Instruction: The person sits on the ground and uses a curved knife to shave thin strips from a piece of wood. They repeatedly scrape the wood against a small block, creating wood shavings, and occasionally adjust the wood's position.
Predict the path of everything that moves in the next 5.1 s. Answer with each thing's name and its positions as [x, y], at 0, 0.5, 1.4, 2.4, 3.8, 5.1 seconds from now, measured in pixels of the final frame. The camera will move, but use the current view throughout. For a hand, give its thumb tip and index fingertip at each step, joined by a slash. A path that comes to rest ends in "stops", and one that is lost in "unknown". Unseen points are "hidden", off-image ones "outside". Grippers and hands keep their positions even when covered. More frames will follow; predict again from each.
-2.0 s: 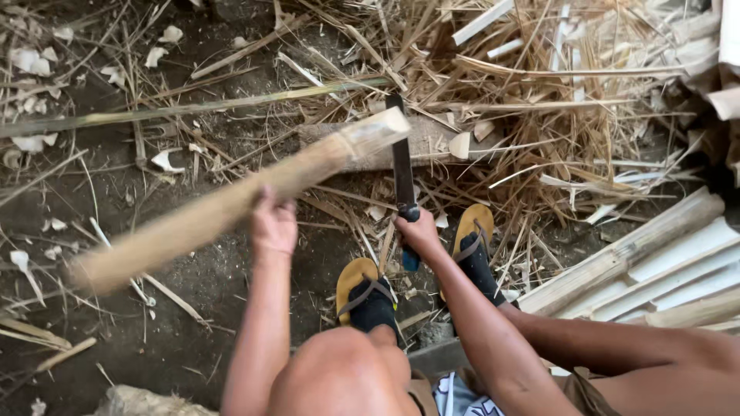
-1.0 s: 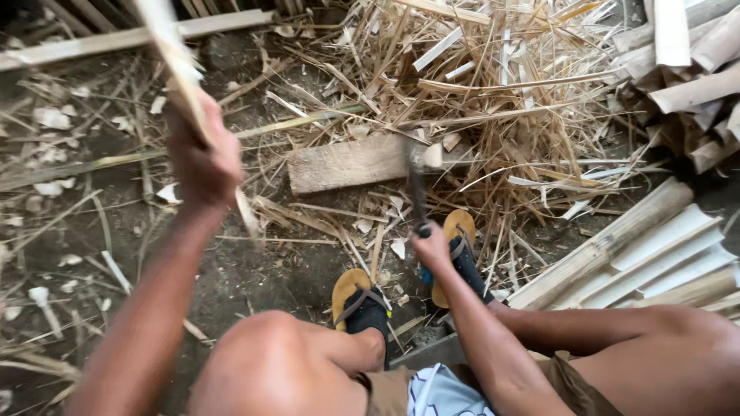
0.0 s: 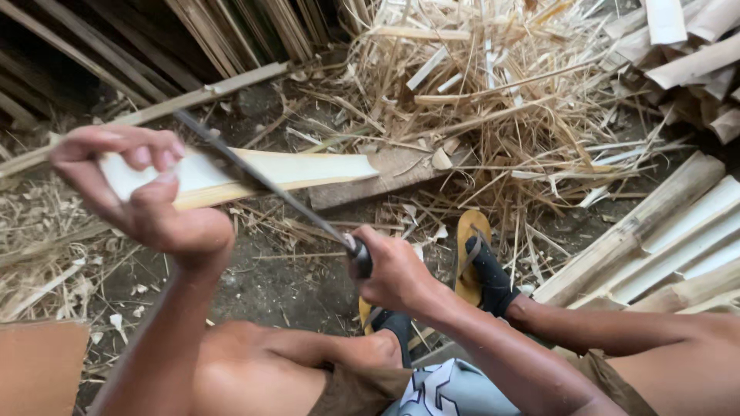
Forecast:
dark machete knife with blue handle end: [283, 196] [355, 190] [361, 187] [321, 179] [357, 185] [297, 203]
split bamboo slat with a middle node: [249, 173] [242, 169] [213, 176] [210, 190] [189, 188] [198, 171]
left hand: [162, 170]/[124, 148] [149, 177]/[111, 150] [120, 162]/[61, 111] [132, 191]/[112, 142] [43, 192]/[60, 137] [67, 170]/[97, 147]
right hand: [362, 258]/[364, 242] [372, 235]/[375, 220] [390, 224]/[393, 212] [360, 235]/[364, 227] [378, 226]/[378, 221] [354, 263]/[359, 255]

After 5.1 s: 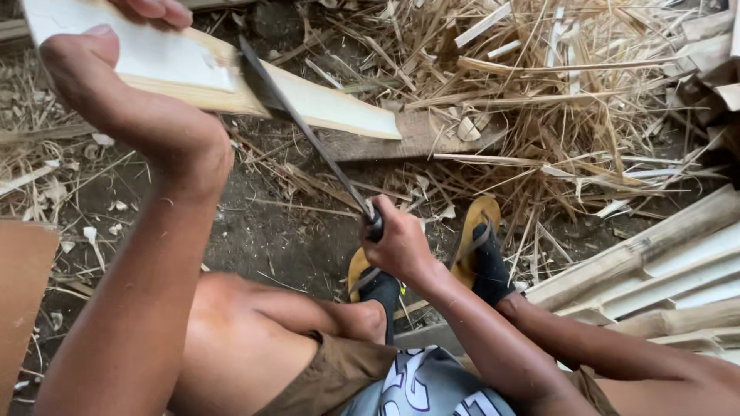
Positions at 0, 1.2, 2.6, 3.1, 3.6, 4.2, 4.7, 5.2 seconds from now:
dark machete knife with blue handle end: [321, 153] [346, 136] [428, 172] [400, 171] [389, 162] [378, 147] [377, 135] [401, 175]
split bamboo slat with a middle node: [240, 81] [299, 99] [267, 89] [271, 87] [281, 66] [296, 70] [301, 64] [283, 80]
left hand: [95, 42]/[133, 24] [120, 39]/[222, 18] [29, 12]/[169, 12] [55, 13]/outside [288, 47]/outside [268, 44]/outside [277, 48]/outside [274, 44]/outside
right hand: [370, 226]/[376, 218] [375, 229]/[384, 223] [432, 223]/[434, 214] [401, 208]/[405, 206] [401, 236]/[409, 230] [403, 228]/[410, 224] [408, 227]/[412, 209] [418, 233]/[421, 223]

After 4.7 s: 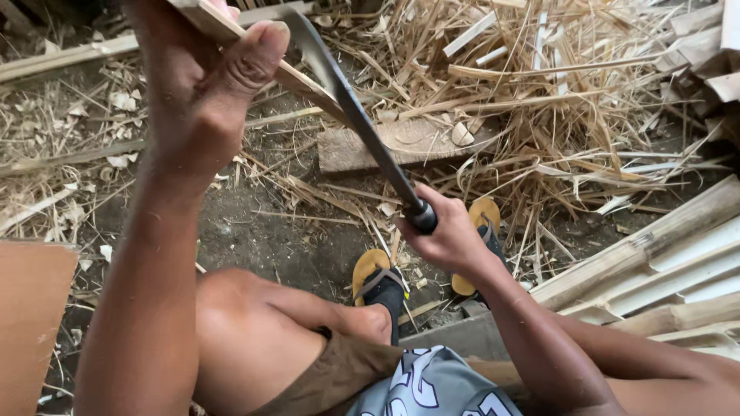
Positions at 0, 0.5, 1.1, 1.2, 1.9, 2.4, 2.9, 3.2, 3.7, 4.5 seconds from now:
dark machete knife with blue handle end: [368, 136] [397, 175] [366, 143] [376, 145] [436, 182] [422, 183] [376, 156] [441, 83] [381, 114] [490, 80]
split bamboo slat with a middle node: [283, 72] [268, 88] [282, 68] [289, 71] [284, 67] [257, 85] [218, 148] [221, 156] [220, 155] [213, 149]
left hand: [258, 58]/outside [256, 54]/outside [237, 30]/outside [229, 17]/outside [284, 55]/[266, 35] [283, 74]/[287, 57] [286, 137]/[282, 134] [281, 135]/[280, 134] [289, 133]/[282, 128] [286, 124]/[281, 122]
right hand: [403, 225]/[407, 207] [416, 231]/[420, 222] [392, 222]/[400, 217] [397, 217]/[403, 211] [438, 227]/[445, 228] [423, 232]/[436, 219] [389, 204]/[395, 194] [399, 155]/[416, 143] [381, 172]/[392, 172] [396, 147]/[401, 148]

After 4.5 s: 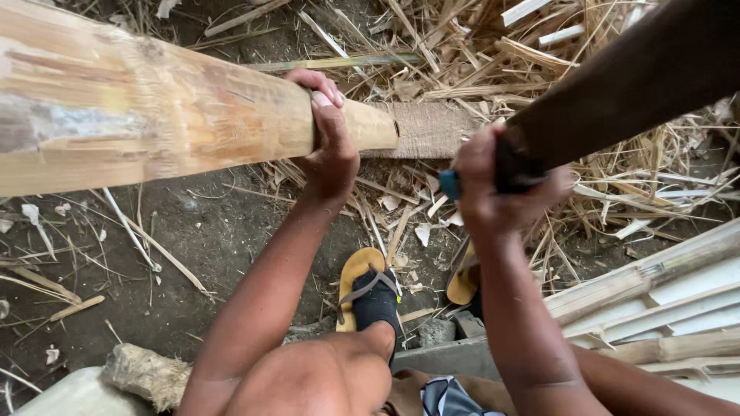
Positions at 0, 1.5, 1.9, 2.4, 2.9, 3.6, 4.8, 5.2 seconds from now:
dark machete knife with blue handle end: [601, 92] [406, 131] [450, 122] [604, 103] [495, 84] [443, 102] stops
split bamboo slat with a middle node: [237, 116] [236, 115] [250, 114] [247, 112] [244, 107] [259, 107] outside hidden
left hand: [333, 97]/[329, 94] [324, 103]/[318, 96] [335, 100]/[329, 96] [332, 96]/[325, 91] [326, 95]/[318, 88] [270, 92]/[273, 76] outside [613, 312]/[610, 300]
right hand: [458, 148]/[462, 149] [409, 186]/[415, 185] [426, 170]/[431, 171] [451, 162]/[453, 168] [438, 161]/[448, 161] [439, 181]/[464, 121] outside [626, 337]/[665, 356]

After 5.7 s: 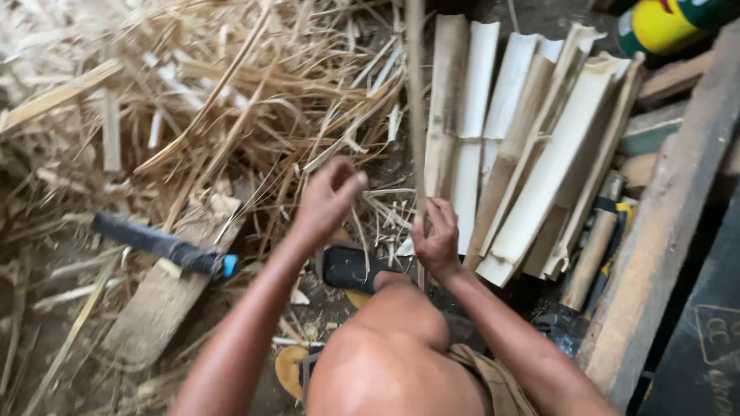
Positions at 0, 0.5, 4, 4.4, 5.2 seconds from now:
dark machete knife with blue handle end: [162, 245] hidden [227, 276] [238, 270] [229, 260]
split bamboo slat with smooth pale inside: [417, 127] outside outside outside hidden
left hand: [359, 176]/[349, 163] outside outside outside unknown
right hand: [417, 217]/[422, 196] [182, 313]/[134, 307] [252, 323]/[256, 311] [274, 313]/[275, 297] [262, 312]/[261, 297]

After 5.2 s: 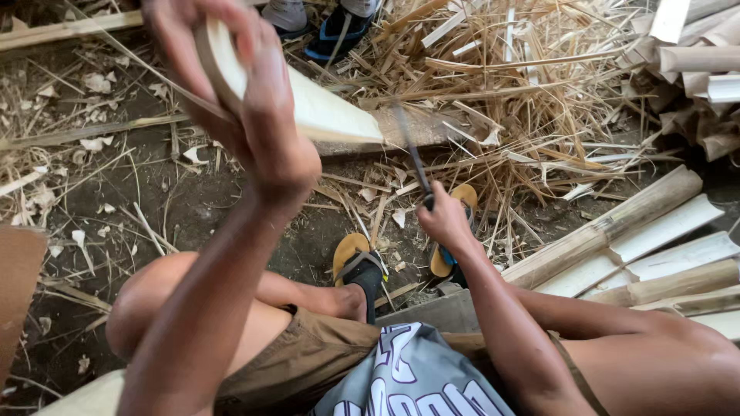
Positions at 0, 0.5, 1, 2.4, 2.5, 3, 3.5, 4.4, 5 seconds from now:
dark machete knife with blue handle end: [415, 162] [357, 135] [335, 115] [339, 136] [336, 139] [372, 139] [404, 136] [309, 134] [306, 158]
split bamboo slat with smooth pale inside: [310, 104] [286, 109] [278, 103] [240, 105] [240, 99] [244, 80] [228, 81] [269, 172] [259, 168]
left hand: [264, 76]/[220, 19] [265, 127]/[224, 85] [259, 119]/[209, 71] [180, 98]/[132, 45] [177, 94]/[128, 39] [177, 95]/[131, 40] [155, 88]/[112, 31] [239, 233]/[205, 192] [239, 226]/[194, 190]
right hand: [425, 207]/[428, 200] [373, 208]/[388, 202] [364, 204]/[379, 199] [368, 204]/[381, 197] [375, 194]/[386, 183] [385, 175]/[394, 167] [406, 180]/[416, 171] [342, 213]/[356, 201] [341, 210]/[353, 193]

